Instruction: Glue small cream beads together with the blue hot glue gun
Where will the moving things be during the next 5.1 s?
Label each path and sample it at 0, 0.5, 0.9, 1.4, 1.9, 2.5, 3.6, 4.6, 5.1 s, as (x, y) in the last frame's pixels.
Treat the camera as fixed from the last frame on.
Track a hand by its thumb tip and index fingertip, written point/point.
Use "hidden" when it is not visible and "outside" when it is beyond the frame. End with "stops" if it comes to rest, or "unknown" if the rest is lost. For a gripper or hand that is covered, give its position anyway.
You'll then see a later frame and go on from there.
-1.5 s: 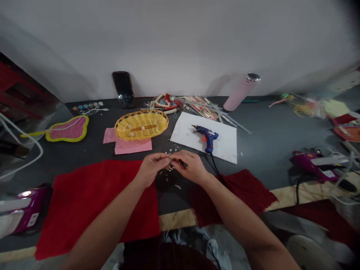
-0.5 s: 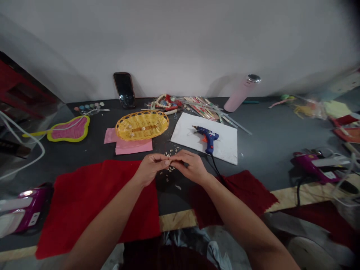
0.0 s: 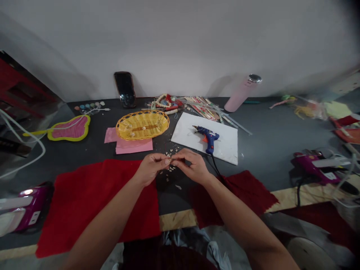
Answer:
left hand: (171, 161)/(171, 161) (172, 162)/(170, 165) (171, 162)/(170, 166) (171, 162)/(171, 165) (172, 162)/(172, 163) (171, 162)/(171, 163) (168, 159)/(169, 157) (161, 154)/(162, 156) (161, 154)/(162, 156)
right hand: (174, 163)/(171, 160) (174, 161)/(171, 162) (173, 165)/(169, 161) (173, 163)/(170, 163) (174, 164)/(171, 162) (174, 163)/(169, 158) (178, 159)/(174, 150) (185, 149)/(182, 143) (206, 142)/(203, 136)

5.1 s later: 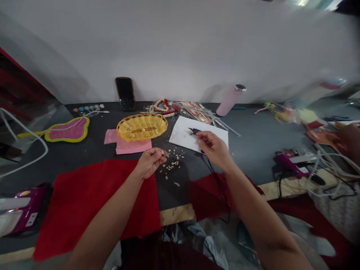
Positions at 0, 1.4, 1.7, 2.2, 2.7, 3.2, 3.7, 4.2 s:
blue hot glue gun: (198, 133) (215, 133) (198, 148) (192, 151) (192, 152) (192, 152) (195, 149) (211, 136)
right hand: (202, 142)/(199, 137) (210, 146)/(207, 142) (201, 156)/(190, 161) (195, 160)/(190, 165) (194, 161)/(190, 165) (194, 161)/(190, 165) (199, 154)/(191, 160) (211, 137)/(209, 139)

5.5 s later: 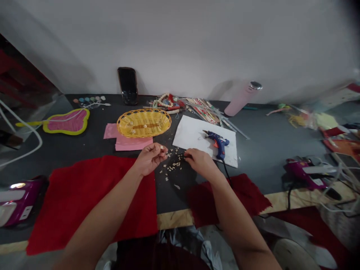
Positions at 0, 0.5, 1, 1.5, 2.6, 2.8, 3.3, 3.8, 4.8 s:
cluster of glued cream beads: (163, 148) (173, 157) stops
left hand: (162, 148)/(162, 150) (171, 159)/(172, 158) (172, 160)/(172, 161) (171, 162)/(172, 163) (172, 158)/(173, 160) stops
right hand: (188, 158)/(186, 158) (180, 157)/(178, 159) (177, 160)/(175, 162) (176, 163)/(174, 161) (176, 163)/(175, 159) (176, 163)/(174, 160) (176, 163)/(173, 160) (176, 165)/(172, 159) (176, 162)/(171, 157)

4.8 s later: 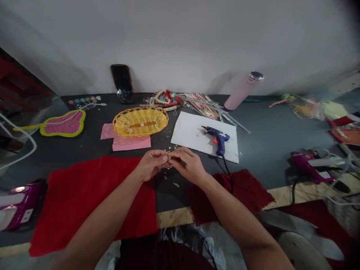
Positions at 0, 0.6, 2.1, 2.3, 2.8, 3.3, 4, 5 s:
blue hot glue gun: (218, 137) (218, 137) (213, 135) (200, 146) (192, 152) (191, 153) (190, 152) (214, 133)
cluster of glued cream beads: (169, 157) (164, 152) (161, 147) stops
left hand: (168, 158)/(170, 156) (163, 152)/(165, 152) (159, 147)/(160, 148) stops
right hand: (172, 161)/(166, 156) (200, 148)/(197, 139) (211, 143)/(203, 139) (206, 154)/(192, 153) (195, 161)/(185, 161) (193, 162)/(184, 161) (192, 162)/(183, 162) (219, 134)/(207, 135)

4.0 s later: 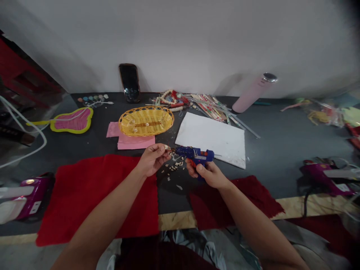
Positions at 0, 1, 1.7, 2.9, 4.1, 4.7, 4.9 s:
blue hot glue gun: (196, 155) (221, 136) (224, 141) stops
cluster of glued cream beads: (166, 148) (166, 146) (166, 148) (159, 141) (169, 156) stops
left hand: (165, 147)/(165, 150) (165, 147)/(165, 149) (165, 149)/(166, 150) (158, 142)/(159, 143) (168, 152)/(169, 155) stops
right hand: (198, 165)/(189, 165) (227, 137)/(214, 137) (219, 144)/(217, 136) (184, 149)/(180, 147) (174, 157)/(170, 155) stops

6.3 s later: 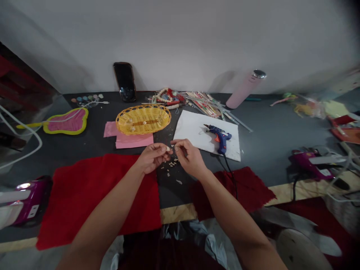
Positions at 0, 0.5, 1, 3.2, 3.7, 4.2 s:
cluster of glued cream beads: (168, 149) (159, 143) (163, 146) (154, 138) (159, 147) (158, 151)
left hand: (167, 149)/(168, 150) (157, 144)/(159, 144) (163, 147)/(165, 147) (152, 138)/(155, 138) (159, 148)/(161, 150) (158, 150)/(160, 152)
right hand: (177, 149)/(175, 150) (196, 138)/(196, 149) (172, 156)/(167, 140) (288, 128)/(270, 149) (198, 146)/(194, 145) (185, 158)/(177, 158)

